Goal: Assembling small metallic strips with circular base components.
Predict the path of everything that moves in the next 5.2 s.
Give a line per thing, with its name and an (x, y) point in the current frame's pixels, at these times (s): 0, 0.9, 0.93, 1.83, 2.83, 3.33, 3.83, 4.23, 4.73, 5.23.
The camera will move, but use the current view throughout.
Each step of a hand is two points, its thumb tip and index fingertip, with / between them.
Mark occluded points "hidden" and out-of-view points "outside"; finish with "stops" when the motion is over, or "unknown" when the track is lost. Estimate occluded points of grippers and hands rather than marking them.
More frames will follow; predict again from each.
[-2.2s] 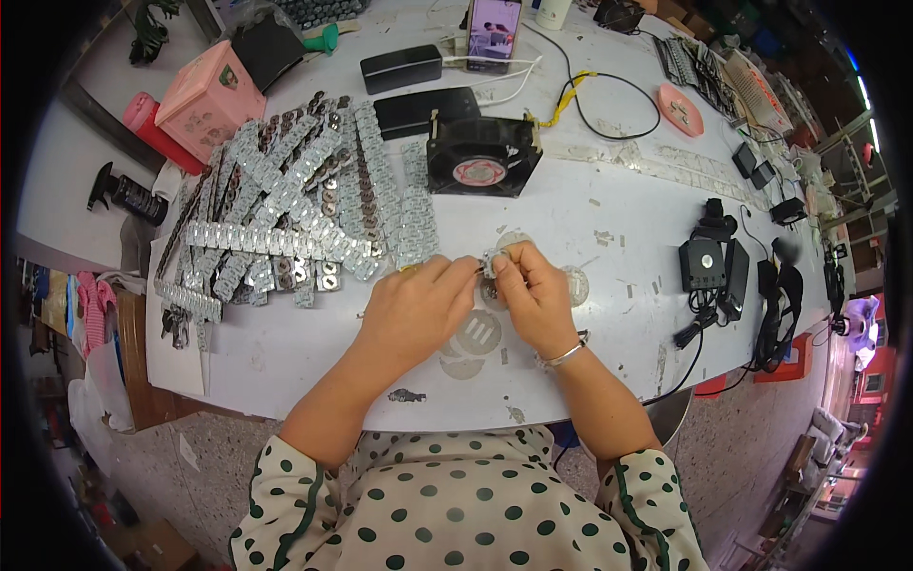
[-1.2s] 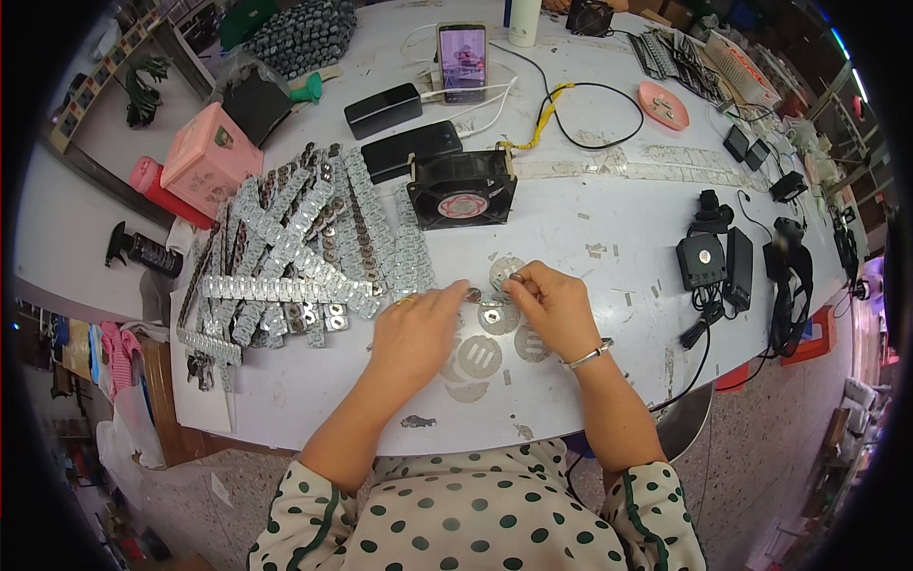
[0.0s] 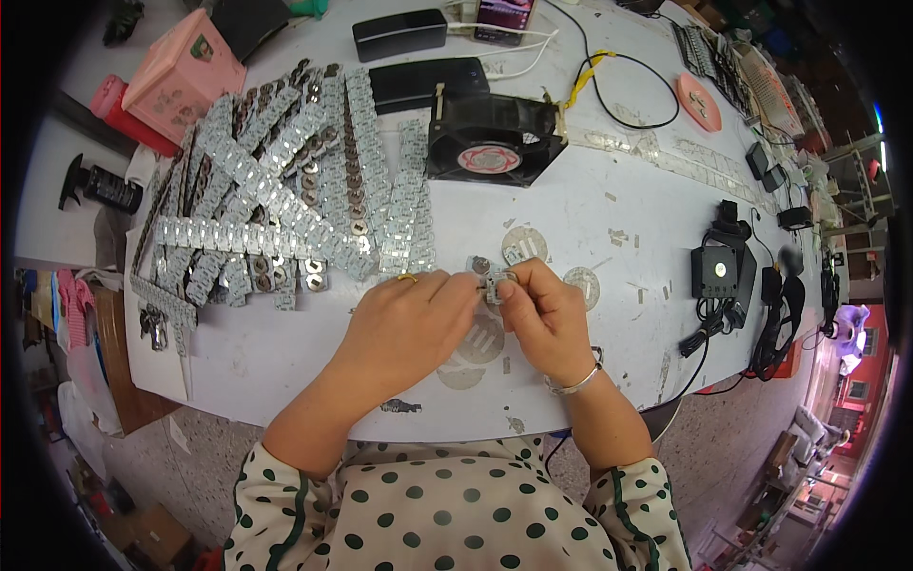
silver metal strip with round bases: (484, 285) (495, 279) (495, 279) (472, 330) (491, 273) (463, 314) (474, 296) (487, 282) (483, 278) (474, 296)
left hand: (470, 303)/(464, 291) (457, 301)/(474, 279) (460, 301)/(473, 279) (476, 341)/(467, 335) (470, 294)/(482, 267) (463, 322)/(468, 298) (478, 316)/(476, 299) (475, 295)/(479, 280) (478, 295)/(486, 270) (474, 310)/(480, 285)
right hand: (504, 284)/(502, 294) (517, 282)/(522, 281) (514, 285)/(516, 281) (504, 318)/(496, 333) (516, 271)/(515, 282) (503, 316)/(497, 314) (506, 301)/(498, 316) (503, 288)/(505, 296) (514, 276)/(513, 284) (516, 299)/(509, 299)

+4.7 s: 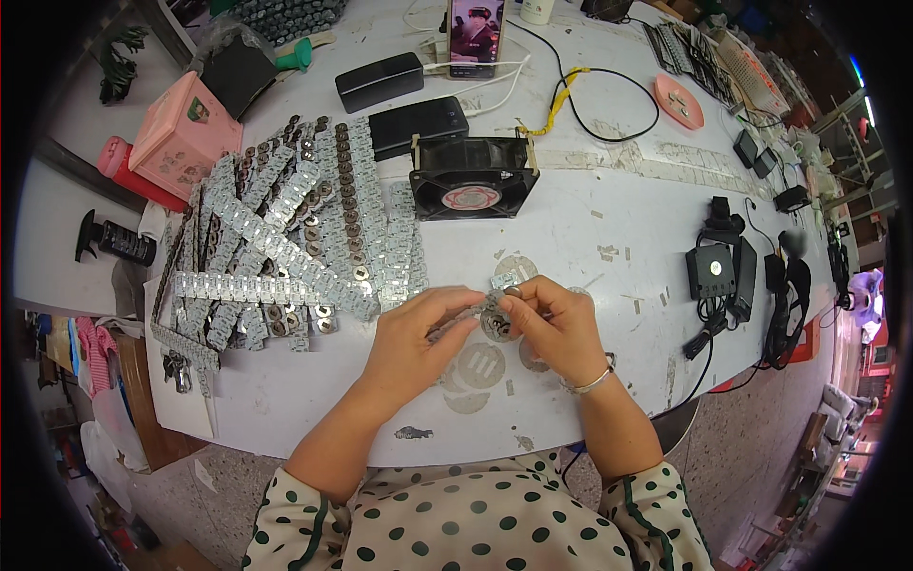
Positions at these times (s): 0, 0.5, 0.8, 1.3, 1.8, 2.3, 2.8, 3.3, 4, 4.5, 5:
silver metal strip with round bases: (476, 307) (470, 325) (469, 324) (470, 314) (483, 308) (467, 305) (472, 333) (486, 307) (483, 298) (473, 333) (486, 313)
left hand: (473, 324)/(478, 300) (470, 338)/(474, 314) (471, 336)/(469, 317) (473, 331)/(469, 315) (470, 319)/(474, 308) (467, 315)/(468, 297) (468, 339)/(470, 326) (468, 318)/(478, 301) (466, 322)/(471, 302) (465, 340)/(464, 322) (469, 326)/(475, 307)
right hand: (506, 302)/(507, 309) (510, 324)/(504, 324) (500, 329)/(492, 328) (508, 312)/(500, 332) (502, 304)/(502, 323) (513, 295)/(515, 295) (492, 336)/(486, 342) (498, 307)/(497, 320) (511, 301)/(511, 297) (493, 335)/(481, 337) (499, 311)/(502, 323)

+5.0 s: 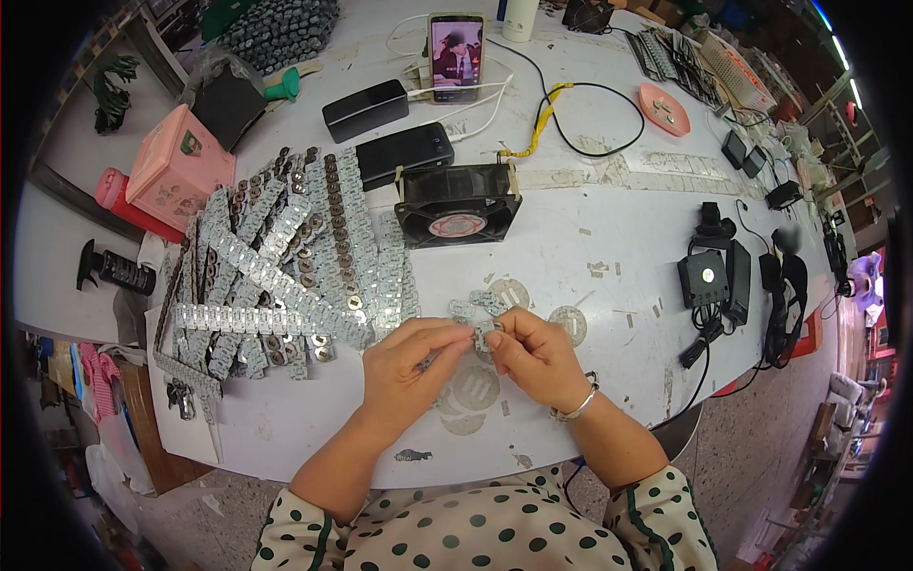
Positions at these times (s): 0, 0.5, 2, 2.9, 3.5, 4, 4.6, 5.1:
right hand: (490, 333)/(495, 344) (491, 325)/(495, 343) (494, 347)/(489, 345) (490, 339)/(494, 344) (494, 331)/(495, 343) (493, 345)/(492, 337) (487, 344)/(487, 363) (487, 341)/(483, 355)

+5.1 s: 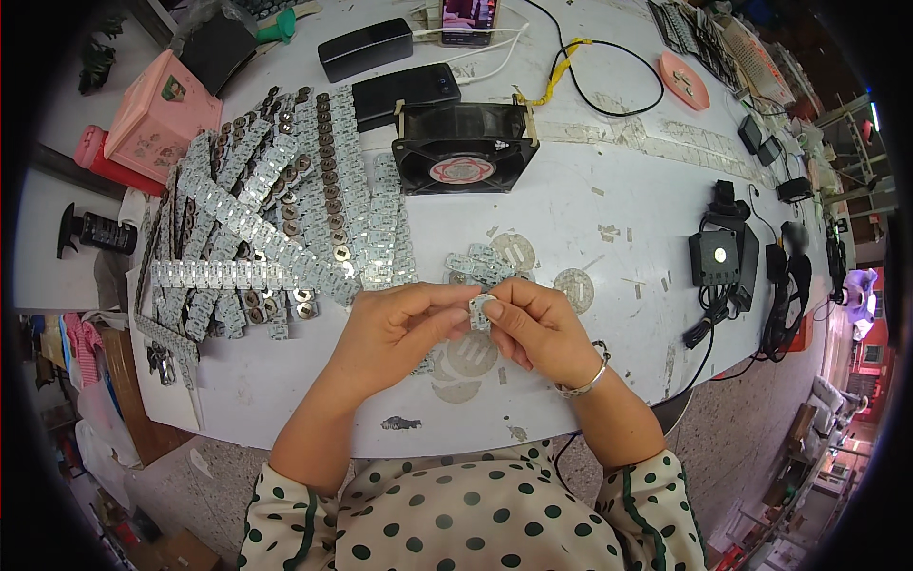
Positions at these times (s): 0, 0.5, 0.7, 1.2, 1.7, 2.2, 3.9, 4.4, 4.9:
silver metal strip with round bases: (479, 311) (481, 299) (484, 289) (492, 291) hidden hidden hidden hidden hidden
silver metal strip with round bases: hidden hidden hidden hidden hidden (378, 229) (438, 251) (447, 271) (434, 290)
left hand: (458, 317)/(472, 292) (457, 298)/(463, 282) (471, 312)/(465, 291) (475, 309)/(466, 291) (411, 296)/(394, 263) (359, 322)/(362, 278) (436, 303)/(422, 244) (406, 310)/(428, 270) (429, 303)/(424, 280)
right hand: (488, 303)/(482, 317) (491, 290)/(488, 308) (498, 279)/(493, 301) (501, 281)/(506, 296) (481, 298)/(480, 284) (475, 320)/(475, 311) (510, 231)/(509, 232) (555, 223)/(531, 223) (494, 276)/(487, 269)

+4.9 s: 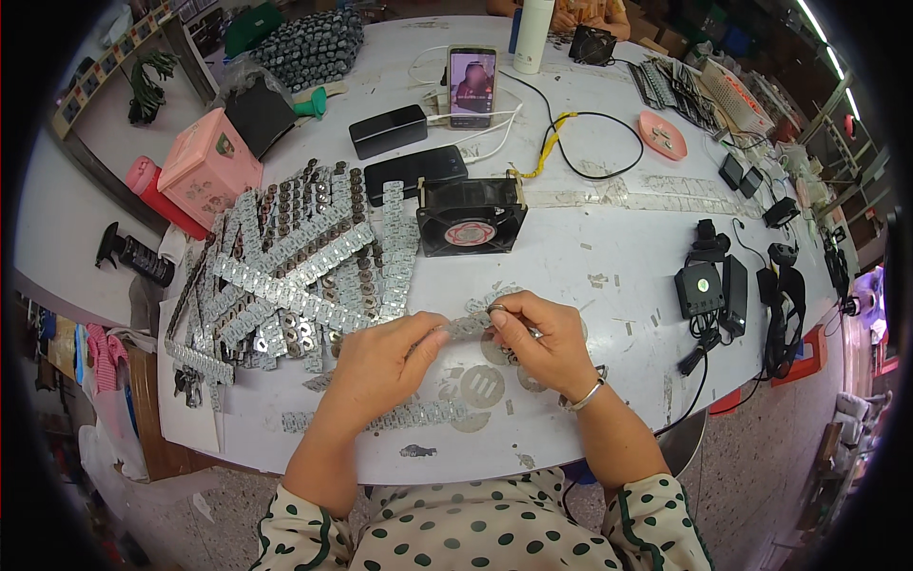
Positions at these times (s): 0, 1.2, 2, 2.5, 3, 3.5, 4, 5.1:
silver metal strip with round bases: (449, 330) (422, 369) (405, 366) (405, 358) (425, 373) (427, 372) (408, 359) (427, 348)
left hand: (445, 340)/(441, 323) (450, 373)/(455, 363) (467, 347)/(466, 333) (454, 352)/(459, 335) (454, 374)/(448, 369) (460, 375)/(457, 374) (460, 356)/(460, 342) (456, 344)/(461, 327)
right hand: (498, 317)/(493, 313) (477, 356)/(474, 366) (493, 326)/(495, 341) (495, 339)/(493, 328) (487, 364)/(486, 369) (485, 359)/(486, 368) (486, 334)/(494, 338) (496, 329)/(506, 338)

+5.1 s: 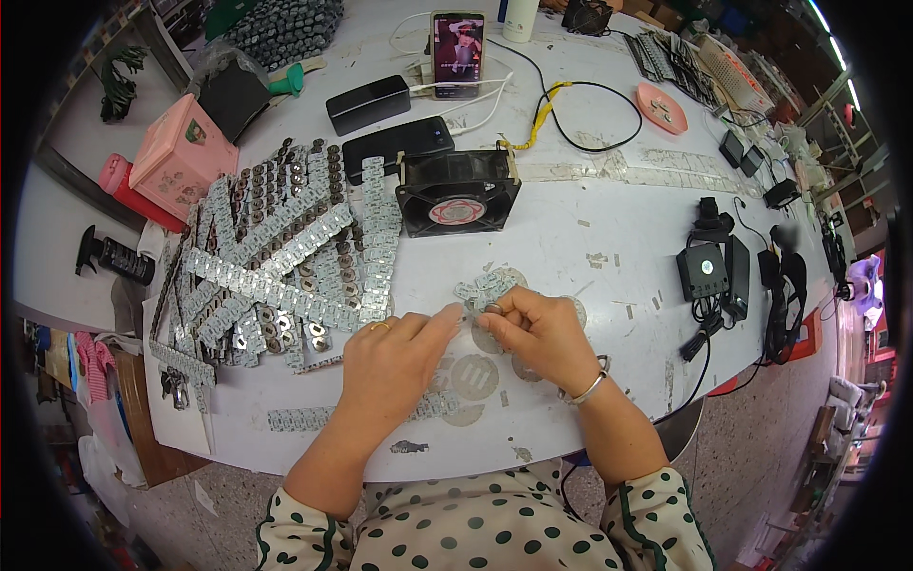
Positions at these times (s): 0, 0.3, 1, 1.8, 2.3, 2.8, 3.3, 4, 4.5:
silver metal strip with round bases: (414, 338) (415, 353) (422, 374) (396, 351) (398, 349) (397, 348) (397, 359) (428, 351) (425, 343)
left hand: (444, 333)/(449, 314) (449, 348)/(438, 345) (449, 380)/(441, 388) (449, 344)/(446, 332) (451, 333)/(446, 319) (452, 328)/(451, 312) (453, 339)/(453, 320) (443, 354)/(436, 344) (447, 348)/(439, 342)
right hand: (487, 316)/(498, 324) (481, 338)/(477, 334) (470, 361)/(473, 380) (474, 325)/(483, 330) (480, 315)/(483, 329) (480, 314)/(480, 328) (496, 314)/(500, 311) (476, 351)/(474, 352) (468, 346)/(468, 343)

